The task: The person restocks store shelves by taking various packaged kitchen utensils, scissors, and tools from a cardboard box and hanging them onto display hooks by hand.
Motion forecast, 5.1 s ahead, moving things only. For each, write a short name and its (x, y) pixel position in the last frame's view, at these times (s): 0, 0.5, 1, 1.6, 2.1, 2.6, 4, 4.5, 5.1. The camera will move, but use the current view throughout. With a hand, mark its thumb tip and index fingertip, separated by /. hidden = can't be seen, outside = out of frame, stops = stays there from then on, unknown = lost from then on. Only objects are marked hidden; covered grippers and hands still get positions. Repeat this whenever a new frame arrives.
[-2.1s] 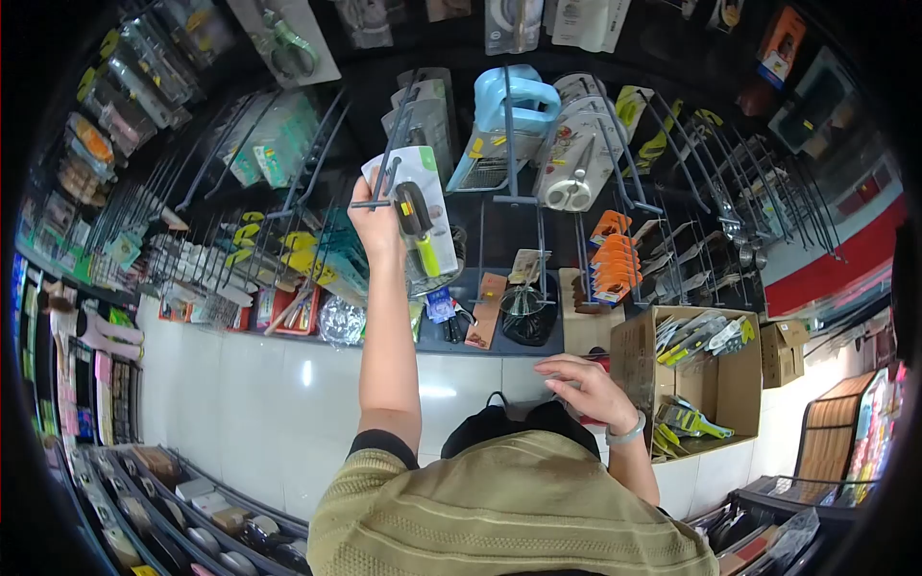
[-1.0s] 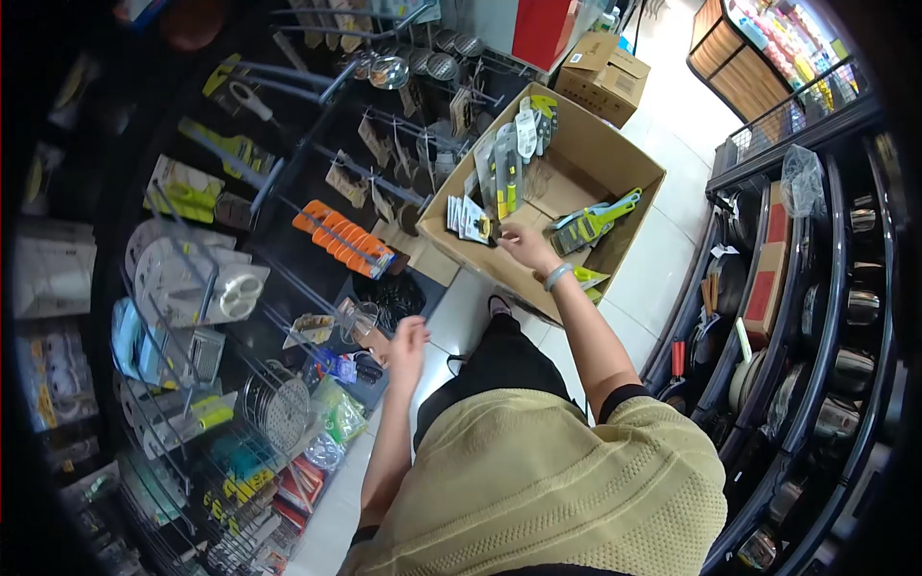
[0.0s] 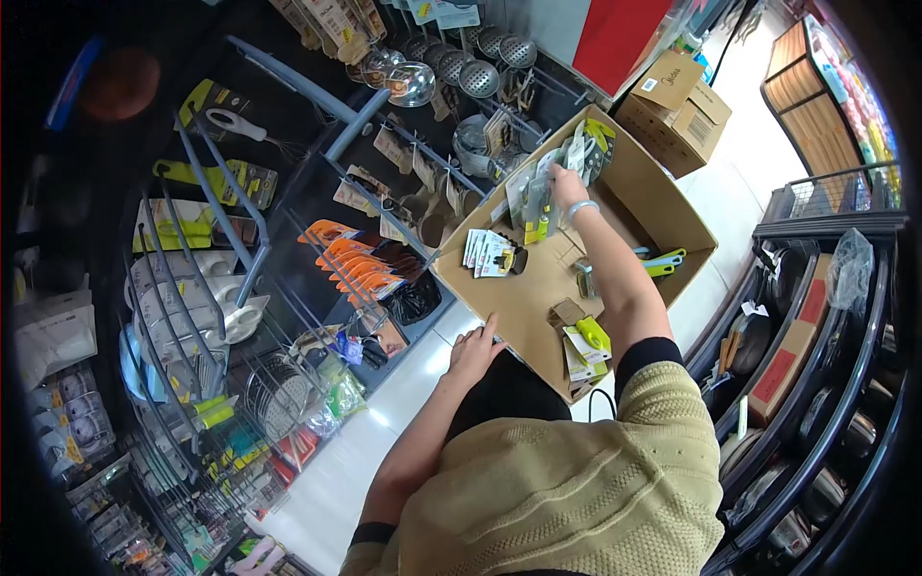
green-handled peeler on grey card: (537, 204) (576, 225) (597, 206) (532, 307) (446, 339) (448, 334) (372, 394) (248, 509) (222, 538)
beige-handled peeler on white card: hidden hidden hidden hidden (523, 192) (523, 192) (525, 217) (547, 216) (412, 377)
green-handled peeler on white card: hidden (545, 192) (545, 192) (545, 192) (545, 192) (540, 196) (531, 223) (555, 237) (413, 421)
left hand: (505, 345)/(492, 315) (505, 346)/(495, 314) (505, 349)/(494, 316) (520, 311)/(520, 300) (430, 349)/(430, 350) (437, 346)/(436, 346) (373, 377)/(380, 369) (245, 488)/(246, 484) (213, 510)/(218, 506)
right hand: (552, 183)/(552, 175) (594, 212)/(592, 207) (616, 185)/(617, 184) (572, 283)/(567, 261) (556, 177)/(555, 150) (558, 171)/(548, 160) (540, 215)/(540, 202) (605, 192)/(601, 186) (430, 370)/(428, 374)

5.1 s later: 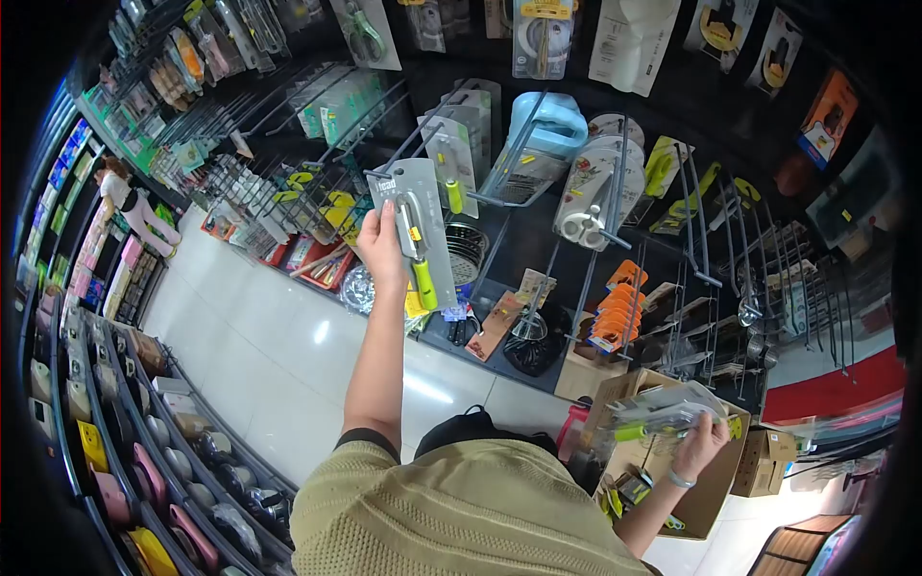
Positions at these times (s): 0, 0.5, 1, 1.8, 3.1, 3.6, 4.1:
green-handled peeler on grey card: (413, 233) (436, 191) (412, 159) (412, 159) hidden hidden hidden
beige-handled peeler on white card: (666, 405) (583, 362) (505, 303) (420, 223) (441, 152) (441, 152) hidden
green-handled peeler on white card: (660, 420) (583, 380) (516, 341) (518, 351) (416, 231) (432, 202) (424, 202)
left hand: (385, 204)/(395, 214) (416, 162)/(420, 163) (495, 278)/(502, 286) (389, 179)/(400, 179) (384, 181)/(390, 184) (409, 163)/(410, 153) (519, 295)/(518, 283)
right hand: (700, 413)/(703, 413) (610, 365)/(614, 367) (548, 310)/(548, 298) (548, 326)/(548, 315) (510, 312)/(509, 295) (579, 358)/(579, 343) (618, 423)/(613, 414)

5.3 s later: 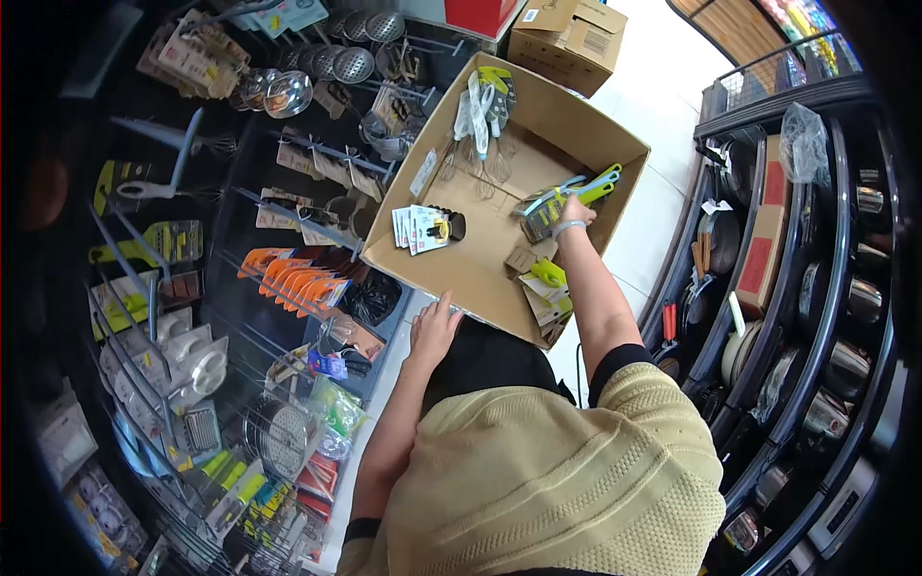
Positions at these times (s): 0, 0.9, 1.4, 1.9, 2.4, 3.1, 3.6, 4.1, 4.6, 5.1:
blue-handled whisk on green card: (491, 122) (490, 114) (510, 148) (384, 211) (271, 294) (251, 273) (160, 214) (152, 196) stops
left hand: (459, 313)/(448, 292) (461, 311)/(448, 291) (464, 317)/(452, 293) (424, 322)/(418, 301) (400, 354)/(396, 337) (392, 351)/(390, 337) (376, 364)/(373, 351) (387, 354)/(386, 342) (457, 311)/(444, 286) (461, 303)/(449, 288)
right hand: (570, 193)/(586, 210) (467, 123)/(487, 117) (522, 140)/(525, 141) (370, 173)/(364, 166) (213, 289)/(203, 273) (197, 271)/(192, 253) (116, 225)/(132, 189) (186, 213)/(190, 180) (480, 180)/(479, 178) (482, 155)/(480, 145)

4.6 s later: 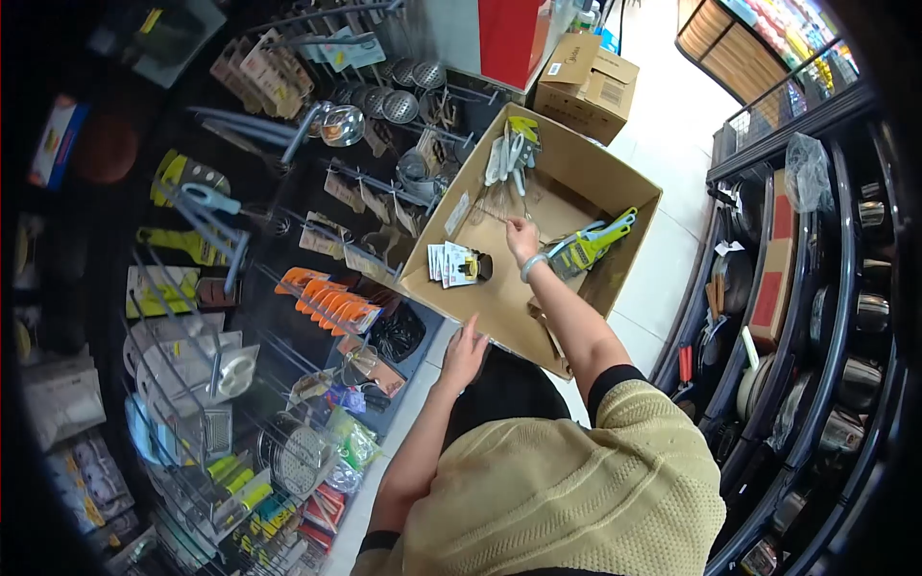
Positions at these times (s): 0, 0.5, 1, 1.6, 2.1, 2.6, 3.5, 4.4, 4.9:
pale grey-handled whisk on green card: (519, 167) (519, 167) (530, 166) (545, 157) (338, 276) (307, 275) (214, 201) stops
left hand: (485, 338)/(474, 315) (489, 331)/(479, 317) (492, 333)/(481, 317) (484, 336)/(474, 322) (443, 354)/(436, 336) (442, 368)/(435, 352) (438, 360)/(433, 349) (483, 321)/(479, 317) (484, 321)/(480, 317)
right hand: (508, 221)/(507, 220) (510, 200)/(508, 191) (532, 190)/(533, 186) (550, 176)/(552, 177) (362, 295)/(370, 273) (330, 302)/(338, 282) (271, 224)/(278, 206) (486, 157)/(497, 147) (517, 144)/(534, 137)

